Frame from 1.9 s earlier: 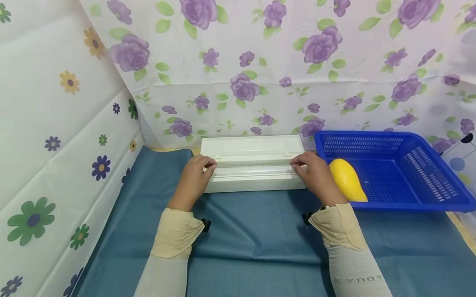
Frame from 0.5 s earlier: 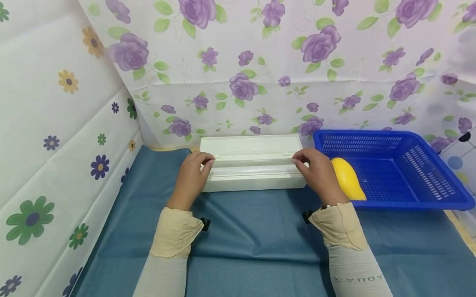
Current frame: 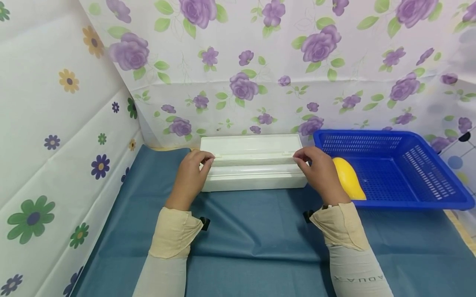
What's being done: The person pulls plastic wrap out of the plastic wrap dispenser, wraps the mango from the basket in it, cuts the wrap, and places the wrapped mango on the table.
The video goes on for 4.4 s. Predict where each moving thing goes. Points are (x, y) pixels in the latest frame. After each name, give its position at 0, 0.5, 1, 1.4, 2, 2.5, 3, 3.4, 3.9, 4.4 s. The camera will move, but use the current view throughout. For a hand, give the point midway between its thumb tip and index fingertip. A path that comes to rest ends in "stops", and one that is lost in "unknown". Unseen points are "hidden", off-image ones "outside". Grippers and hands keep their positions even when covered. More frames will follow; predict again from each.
right hand: (291, 158) (293, 157) (293, 155) (294, 154) (296, 151) (298, 149) (300, 147) (302, 145) stops

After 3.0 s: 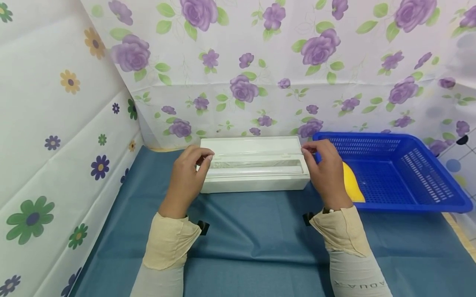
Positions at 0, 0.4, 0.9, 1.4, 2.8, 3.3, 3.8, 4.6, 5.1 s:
clear plastic wrap sheet: (257, 158) (257, 157) (258, 155) (258, 156) (259, 156) (261, 157) (262, 162) (262, 187) (261, 201)
left hand: (211, 155) (211, 154) (211, 153) (210, 153) (207, 153) (213, 154) (210, 162) (209, 201) (208, 225)
right hand: (299, 149) (302, 147) (303, 146) (304, 145) (311, 142) (310, 141) (314, 151) (316, 192) (318, 220)

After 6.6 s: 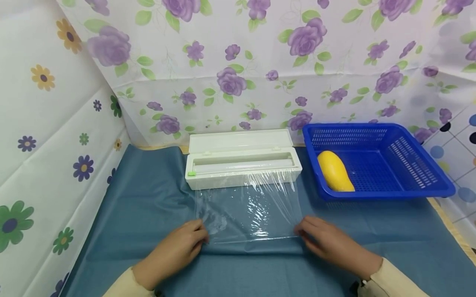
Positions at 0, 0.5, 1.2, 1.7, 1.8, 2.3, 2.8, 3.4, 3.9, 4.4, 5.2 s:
yellow mango: (335, 172) (335, 172) (335, 172) (335, 172) (335, 172) (332, 167) (331, 166) (329, 165) (328, 164) (329, 162) (330, 152)
right hand: (294, 235) (292, 239) (294, 223) (315, 189) (320, 184) (330, 168) (326, 164) (324, 162) (326, 164) (326, 160) (327, 149)

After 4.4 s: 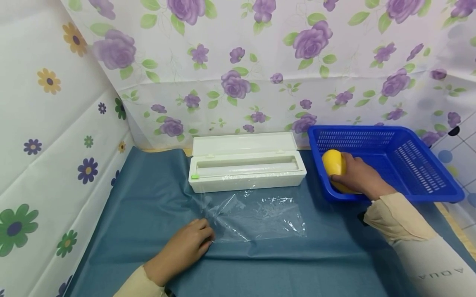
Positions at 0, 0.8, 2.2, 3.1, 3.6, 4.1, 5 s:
yellow mango: (335, 166) (336, 156) (292, 179) (260, 195) (251, 201) (248, 204) (252, 201)
clear plastic wrap sheet: (254, 213) (253, 213) (253, 213) (249, 216) (245, 217) (243, 217) (248, 216)
right hand: (331, 164) (332, 153) (292, 179) (262, 195) (252, 200) (250, 202) (273, 210)

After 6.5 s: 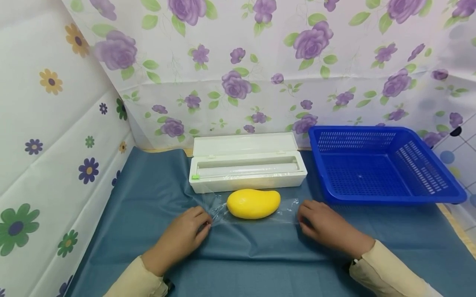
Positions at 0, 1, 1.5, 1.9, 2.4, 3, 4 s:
yellow mango: (254, 204) (254, 204) (254, 204) (251, 199) (250, 198) (249, 196) (251, 191)
clear plastic wrap sheet: (253, 210) (253, 203) (250, 202) (249, 202) (248, 201) (245, 198) (251, 191)
left hand: (210, 223) (208, 207) (209, 205) (209, 204) (210, 198) (248, 219) (245, 200)
right hand: (295, 222) (291, 202) (270, 202) (256, 200) (255, 196) (253, 193) (257, 182)

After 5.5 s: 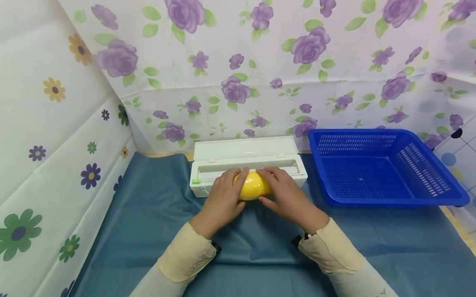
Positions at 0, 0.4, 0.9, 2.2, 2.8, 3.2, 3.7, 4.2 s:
yellow mango: (253, 186) (253, 183) (255, 182) (255, 179) (255, 174) (255, 172) (255, 170) (254, 167)
clear plastic wrap sheet: (253, 185) (253, 182) (255, 181) (255, 178) (255, 173) (255, 171) stops
left hand: (244, 184) (240, 184) (240, 183) (237, 180) (237, 172) stops
right hand: (254, 184) (258, 183) (261, 181) (264, 178) (265, 173) (265, 171) (265, 169) (266, 167)

